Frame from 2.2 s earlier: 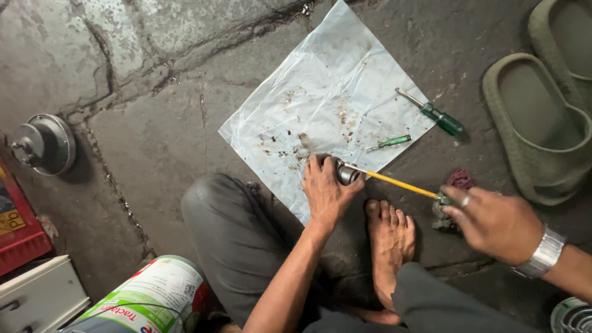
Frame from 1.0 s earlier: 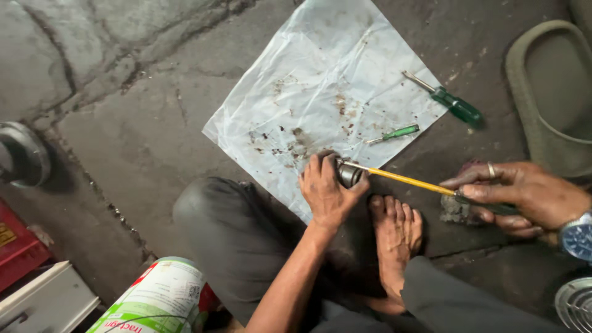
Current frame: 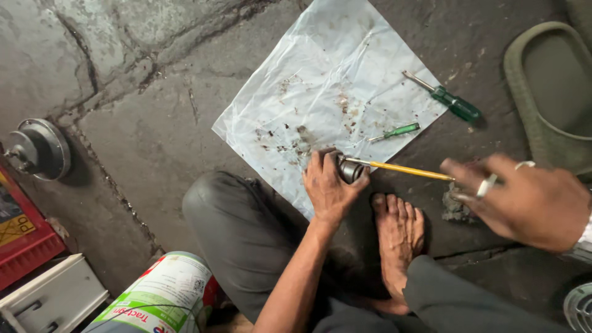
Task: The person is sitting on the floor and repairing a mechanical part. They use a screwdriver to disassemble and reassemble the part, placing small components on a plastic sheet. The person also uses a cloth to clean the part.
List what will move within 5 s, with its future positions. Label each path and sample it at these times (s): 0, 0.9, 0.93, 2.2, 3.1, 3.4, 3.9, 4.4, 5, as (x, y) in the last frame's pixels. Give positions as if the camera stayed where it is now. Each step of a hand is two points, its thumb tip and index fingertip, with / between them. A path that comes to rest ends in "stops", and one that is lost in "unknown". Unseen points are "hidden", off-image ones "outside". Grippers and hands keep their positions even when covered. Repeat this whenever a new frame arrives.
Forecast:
long yellow-shaft screwdriver: (427, 174) (437, 175) (438, 174) (465, 207) (485, 121) (427, 72) (587, 10) (483, 108) (395, 128)
small metal mechanical part: (347, 168) hidden hidden hidden (330, 187) hidden hidden hidden (285, 264)
white plastic sheet: (328, 100) (328, 100) (328, 100) (328, 100) (328, 100) (347, 130) (384, 128) (351, 117) (328, 142)
left hand: (366, 170)/(340, 157) (363, 184)/(345, 170) (363, 184)/(346, 170) (350, 193)/(344, 189) (335, 187)/(333, 178) (346, 195)/(339, 180) (338, 211)/(325, 177) (302, 223)/(295, 212) (291, 278)/(296, 256)
right hand: (476, 204)/(448, 171) (458, 201)/(453, 167) (458, 200)/(456, 167) (477, 203)/(485, 219) (484, 147)/(477, 165) (411, 86)/(414, 113) (499, 114)/(512, 148) (427, 133)/(443, 158) (369, 146)/(385, 158)

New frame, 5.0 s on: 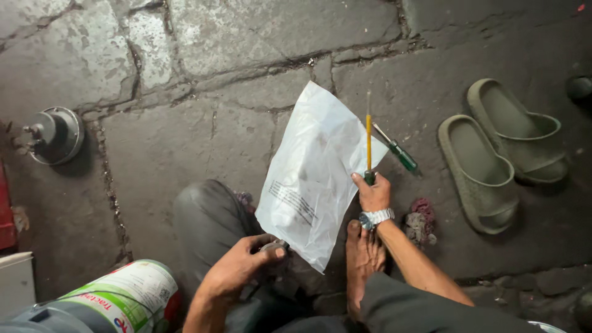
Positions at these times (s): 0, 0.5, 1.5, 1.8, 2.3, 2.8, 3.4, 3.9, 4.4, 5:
long yellow-shaft screwdriver: (369, 155) (356, 139) (372, 184) (353, 169) (336, 185) (346, 198) (346, 218) (350, 220) (348, 219) (352, 212)
small metal mechanical part: (274, 248) (282, 271) (294, 202) (303, 211) (291, 186) (299, 166) (293, 174) (289, 175) stops
white plastic sheet: (314, 174) (299, 186) (315, 161) stops
left hand: (280, 254)/(282, 248) (289, 271)/(297, 269) (318, 212)/(297, 191) (315, 230)/(298, 188) (307, 198)/(276, 172) (310, 175)/(299, 149) (298, 174)/(291, 160) (293, 163)/(284, 159) (295, 162)/(287, 163) (296, 163)/(288, 165)
right hand: (350, 167)/(361, 178) (340, 160)/(355, 159) (363, 212)/(359, 211) (348, 204)/(344, 207) (340, 213)/(335, 209) (359, 221)/(359, 199) (363, 240)/(361, 217) (366, 242)/(363, 218) (363, 240)/(359, 217) (373, 232)/(363, 212)

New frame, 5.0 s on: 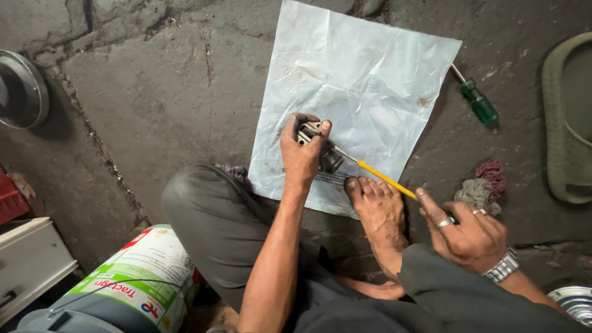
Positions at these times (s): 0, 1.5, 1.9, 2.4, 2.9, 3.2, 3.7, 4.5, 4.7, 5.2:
left hand: (328, 124)/(315, 125) (329, 126)/(315, 126) (329, 128)/(314, 126) (326, 127)/(314, 126) (326, 128)/(314, 125) (325, 124)/(311, 123) (322, 124)/(311, 124) (317, 121)/(307, 122) (317, 121)/(306, 121) (313, 119)/(303, 120)
right hand: (429, 215)/(419, 193) (432, 212)/(428, 220) (432, 214)/(429, 222) (425, 222)/(431, 206) (427, 221)/(435, 196) (430, 212)/(418, 203) (433, 207)/(429, 204) (434, 201)/(431, 197) (434, 213)/(433, 195) (419, 213)/(415, 199)

